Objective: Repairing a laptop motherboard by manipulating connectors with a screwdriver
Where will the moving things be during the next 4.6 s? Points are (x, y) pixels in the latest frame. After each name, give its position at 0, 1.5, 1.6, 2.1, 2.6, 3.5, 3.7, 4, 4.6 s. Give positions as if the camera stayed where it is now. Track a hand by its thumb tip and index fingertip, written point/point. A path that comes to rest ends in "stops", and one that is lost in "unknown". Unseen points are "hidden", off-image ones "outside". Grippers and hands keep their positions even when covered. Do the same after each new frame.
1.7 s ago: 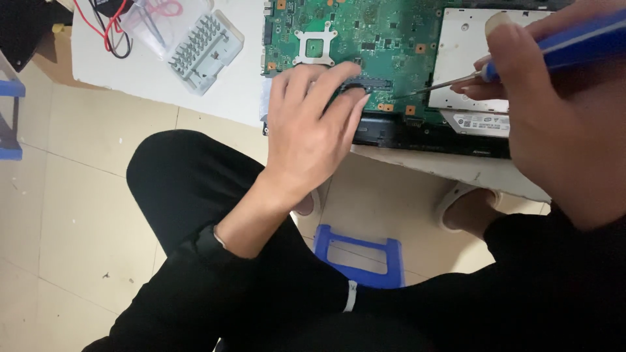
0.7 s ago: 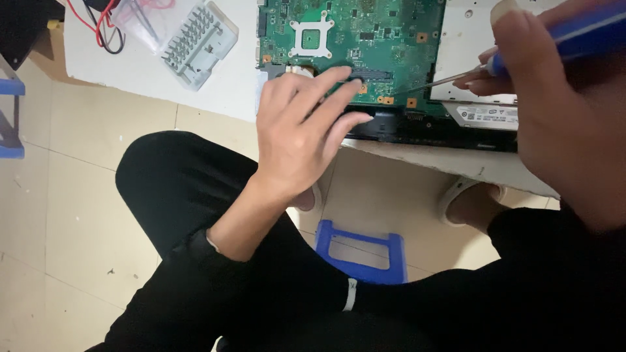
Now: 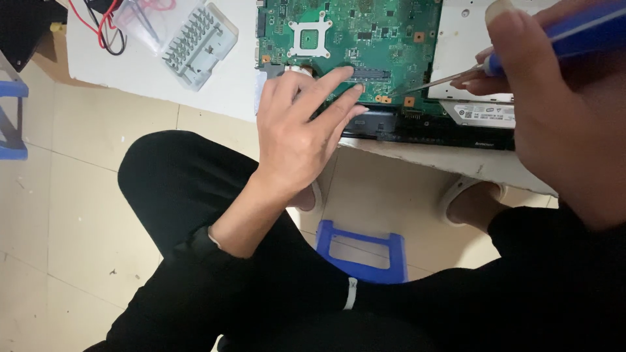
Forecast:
blue-handled screwdriver: (538, 50) (518, 58) (518, 59) (516, 58) (510, 58) (492, 50) (494, 49) (491, 48) (487, 48)
right hand: outside/(504, 31) (474, 10)/(482, 32) (483, 21)/(486, 47) (479, 17)/(485, 39) (477, 24)/(481, 51) (456, 11)/(464, 35) (460, 18)/(463, 45) (456, 16)/(460, 40) (450, 18)/(454, 41)

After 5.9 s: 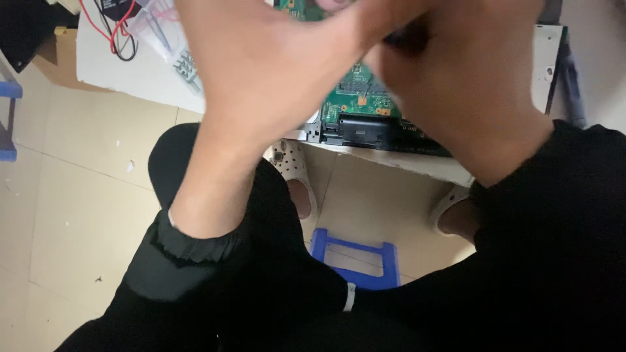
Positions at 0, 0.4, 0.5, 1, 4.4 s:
blue-handled screwdriver: (403, 35) (360, 17) (363, 15) (391, 20) (401, 53)
right hand: (395, 23)/(434, 49) (358, 66)/outside (361, 53)/outside (374, 47)/(394, 43) (365, 70)/(367, 22)

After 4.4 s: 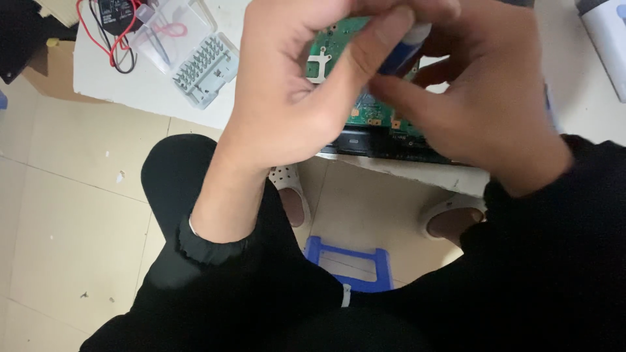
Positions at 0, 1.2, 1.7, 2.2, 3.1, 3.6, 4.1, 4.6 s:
blue-handled screwdriver: (396, 57) (410, 60) (409, 55) (437, 43) (442, 49) (434, 52) (433, 55) (370, 61)
right hand: (363, 73)/(364, 31) (372, 73)/(398, 56) (376, 67)/(390, 54) (403, 41)/(425, 47) (423, 24)/(442, 32) (410, 38)/(431, 45) (405, 45)/(421, 51) (346, 77)/(386, 77)

